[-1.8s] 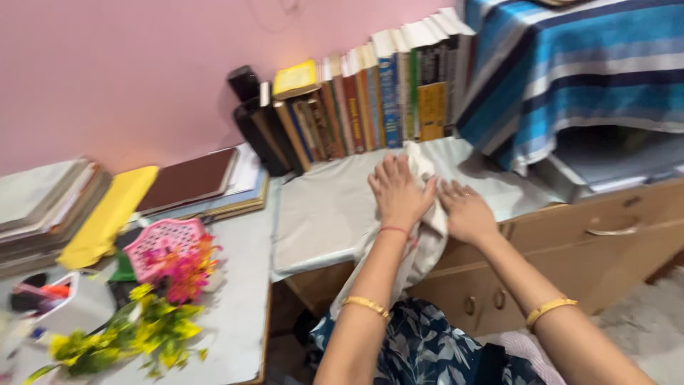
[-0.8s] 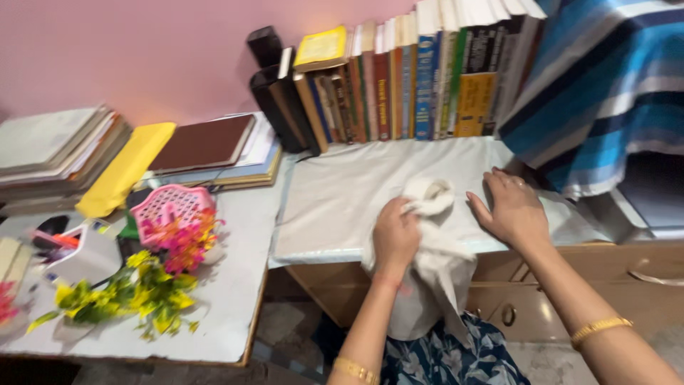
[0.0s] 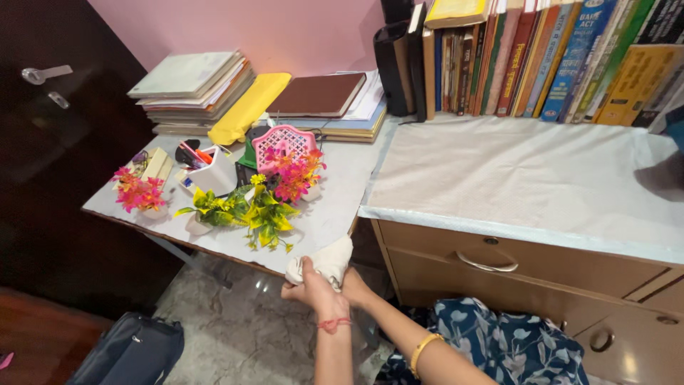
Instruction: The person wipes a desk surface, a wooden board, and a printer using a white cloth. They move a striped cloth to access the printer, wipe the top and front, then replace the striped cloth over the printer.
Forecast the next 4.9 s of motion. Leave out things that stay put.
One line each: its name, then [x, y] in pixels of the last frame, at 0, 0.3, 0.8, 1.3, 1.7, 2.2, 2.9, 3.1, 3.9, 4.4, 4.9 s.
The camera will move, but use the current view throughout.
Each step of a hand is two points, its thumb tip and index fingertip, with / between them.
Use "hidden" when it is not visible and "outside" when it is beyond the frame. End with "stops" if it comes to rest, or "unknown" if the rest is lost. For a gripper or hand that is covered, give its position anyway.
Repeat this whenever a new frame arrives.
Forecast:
white cleaning cloth: [329, 260] [334, 259] [343, 258] [460, 129] [495, 127] [522, 109] [643, 93] [659, 68] [548, 110] [506, 28] outside
wood-edged board with folk art pattern: outside outside outside outside outside outside outside outside outside [632, 17] [648, 7]
left hand: [306, 258]/[292, 272] [311, 260]/[299, 274] [329, 251]/[313, 260] [392, 105]/[398, 107] [519, 50]/[513, 55] [499, 126]/[508, 118] [653, 30]/outside outside outside/[532, 6] outside [610, 4]/outside
right hand: [321, 288]/[319, 269] [327, 287]/[320, 262] [359, 286]/[349, 264] [518, 124]/[515, 103] [512, 116]/[500, 103] [532, 99]/[537, 101] outside outside outside [647, 39]/[628, 3] outside

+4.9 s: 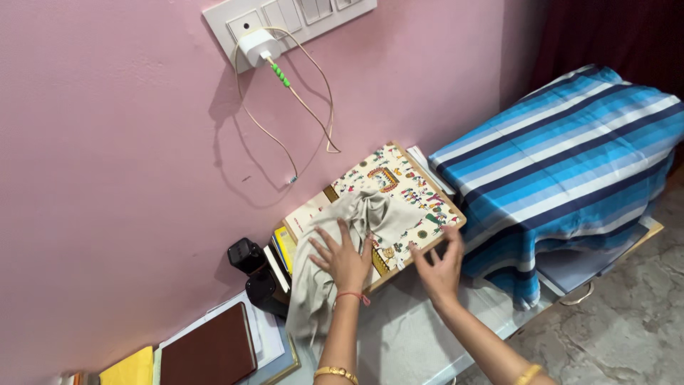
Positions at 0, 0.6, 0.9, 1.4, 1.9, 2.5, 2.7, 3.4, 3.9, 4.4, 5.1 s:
white cleaning cloth: [333, 237] [375, 255] [429, 223] [465, 210] [510, 214] [468, 207] [452, 184] [446, 223] [444, 256] [388, 207] [388, 242]
wood-edged board with folk art pattern: [379, 212] [407, 233] [420, 229] [454, 215] [459, 210] [453, 213] [439, 216] [435, 219] [487, 205] [446, 230] [459, 220]
left hand: [370, 236]/[341, 217] [438, 272]/[421, 223] [447, 215]/[434, 172] [467, 186]/[460, 152] [517, 243]/[514, 227] [492, 269]/[478, 245] [467, 186]/[456, 170] [500, 201]/[489, 180] [487, 296]/[478, 272] [402, 174]/[390, 164] [439, 259]/[425, 241]
right hand: [417, 244]/[450, 229] [453, 246]/[431, 237] [480, 233]/[457, 224] [522, 237]/[489, 219] [530, 241]/[501, 222] [514, 230]/[486, 214] [501, 233]/[472, 218] [500, 236]/[472, 223] [544, 239]/[513, 219] [509, 244]/[483, 228] [548, 179]/[474, 180]

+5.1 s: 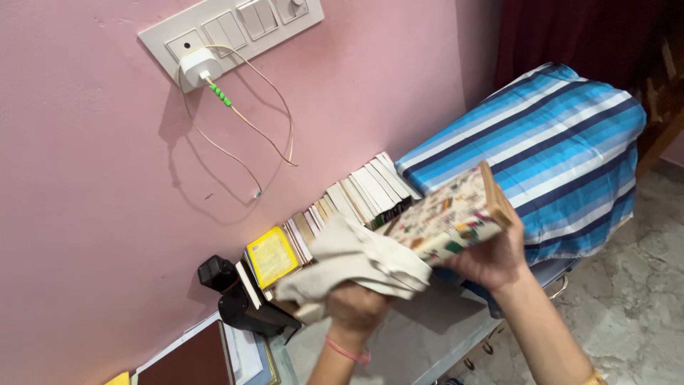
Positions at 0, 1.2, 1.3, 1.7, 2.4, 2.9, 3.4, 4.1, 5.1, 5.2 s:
white cleaning cloth: [353, 262] [381, 270] [422, 264] [376, 264] [386, 243] [406, 224] [375, 275] [343, 327] [317, 289] [317, 288]
wood-edged board with folk art pattern: [422, 233] [464, 232] [444, 244] [439, 253] [442, 243] [414, 244] [433, 238] [426, 290] [352, 231] [353, 231]
left hand: [404, 274]/[389, 258] [426, 250]/[391, 211] [488, 302]/[473, 248] [374, 196]/[357, 166] [375, 192]/[365, 160] [447, 235]/[445, 191] [421, 289]/[406, 259] [340, 286]/[323, 268] [352, 305]/[346, 276] [355, 306]/[347, 275]
right hand: [499, 188]/[434, 192] [548, 297]/[515, 237] [536, 301]/[496, 245] [523, 310]/[499, 250] [517, 296]/[495, 239] [496, 271]/[468, 231] [499, 268]/[478, 228] [487, 262]/[468, 245] [426, 253]/[388, 212] [424, 249]/[391, 218]

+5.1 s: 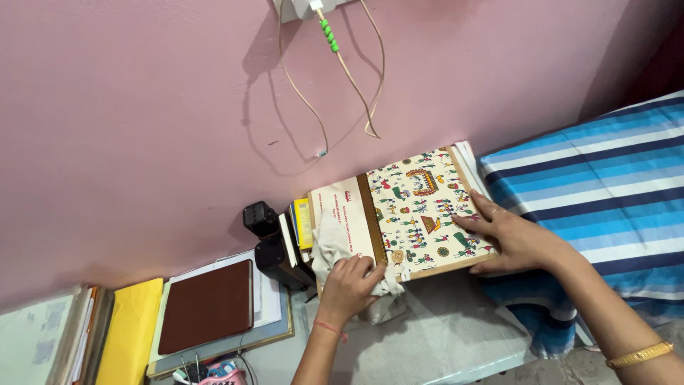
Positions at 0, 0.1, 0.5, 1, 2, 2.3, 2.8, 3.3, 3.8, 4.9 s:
white cleaning cloth: [347, 267] [348, 267] [351, 265] [360, 295] [498, 273] [629, 260] [683, 248] [595, 245] [604, 208] [627, 200]
wood-edged board with folk art pattern: [401, 219] [402, 220] [394, 218] [384, 203] stops
blue striped cloth: [593, 203] [593, 203] [593, 203] [593, 203] outside outside outside outside outside outside
left hand: [378, 296]/[382, 267] [381, 298]/[383, 266] [381, 289]/[378, 260] [350, 283]/[342, 263] [541, 275]/[537, 258] [654, 260]/[653, 240] [683, 187]/[671, 180] [592, 196]/[548, 159] [634, 140]/[595, 123] [645, 198]/[651, 177]
right hand: [477, 273]/[449, 215] [476, 268]/[450, 223] [465, 260]/[451, 222] [460, 252]/[482, 212] outside outside outside outside outside outside

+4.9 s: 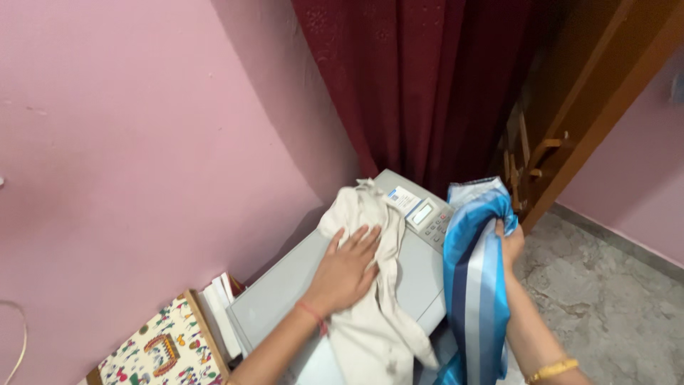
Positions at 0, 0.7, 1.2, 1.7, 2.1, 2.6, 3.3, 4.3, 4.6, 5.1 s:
white cleaning cloth: [369, 278] [415, 275] [433, 253] [403, 219] [398, 221] [340, 284] [343, 243] [348, 223] [340, 249] [369, 230]
blue striped cloth: [476, 273] [486, 273] [503, 234] [460, 236] [451, 236] [438, 233] [438, 244] [404, 227] [390, 219] [386, 215]
left hand: [380, 273]/[383, 243] [421, 252]/[422, 223] [464, 247]/[463, 212] [401, 176]/[401, 172] [375, 185]/[381, 166] [342, 303]/[332, 301] [336, 242]/[328, 219] [357, 189]/[361, 198] [334, 225]/[342, 233] [372, 196]/[388, 212]
right hand: [498, 215]/[496, 210] [514, 211]/[512, 207] [530, 195]/[519, 183] [429, 183]/[429, 179] [431, 179]/[432, 179] [399, 186]/[401, 183] [393, 196]/[396, 201] [347, 189]/[354, 190] [353, 188]/[359, 184] [352, 183]/[357, 182]

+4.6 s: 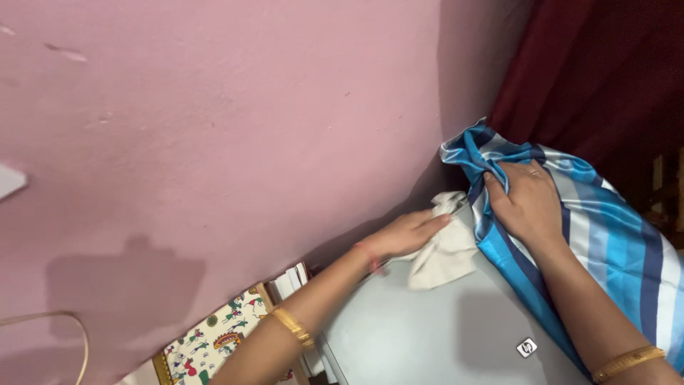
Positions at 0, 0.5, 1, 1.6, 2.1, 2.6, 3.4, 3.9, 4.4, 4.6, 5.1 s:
white cleaning cloth: [444, 246] [462, 219] [403, 236] [399, 232] [370, 246] [374, 297] [419, 295] [363, 336] [433, 259] [442, 288] [501, 199]
blue striped cloth: [577, 246] [584, 245] [596, 250] [587, 246] [582, 248] [585, 255] [551, 223] [584, 253] [616, 267] [609, 258] [660, 226]
left hand: [447, 219]/[444, 224] [477, 180]/[489, 201] [407, 227]/[416, 233] [407, 226]/[406, 231] [373, 247]/[368, 246] [405, 294]/[373, 277] [461, 283]/[422, 248] [445, 352]/[393, 321] [469, 263]/[430, 231] [505, 315]/[463, 271] [552, 194]/[513, 161]
right hand: [489, 178]/[490, 172] [492, 173]/[490, 170] [496, 173]/[497, 173] [489, 172]/[493, 175] [485, 174]/[491, 179] [486, 173]/[497, 167] [478, 188]/[495, 191] [481, 215]/[485, 193] [565, 207]/[575, 187] [618, 198]/[604, 194] outside/[669, 180]

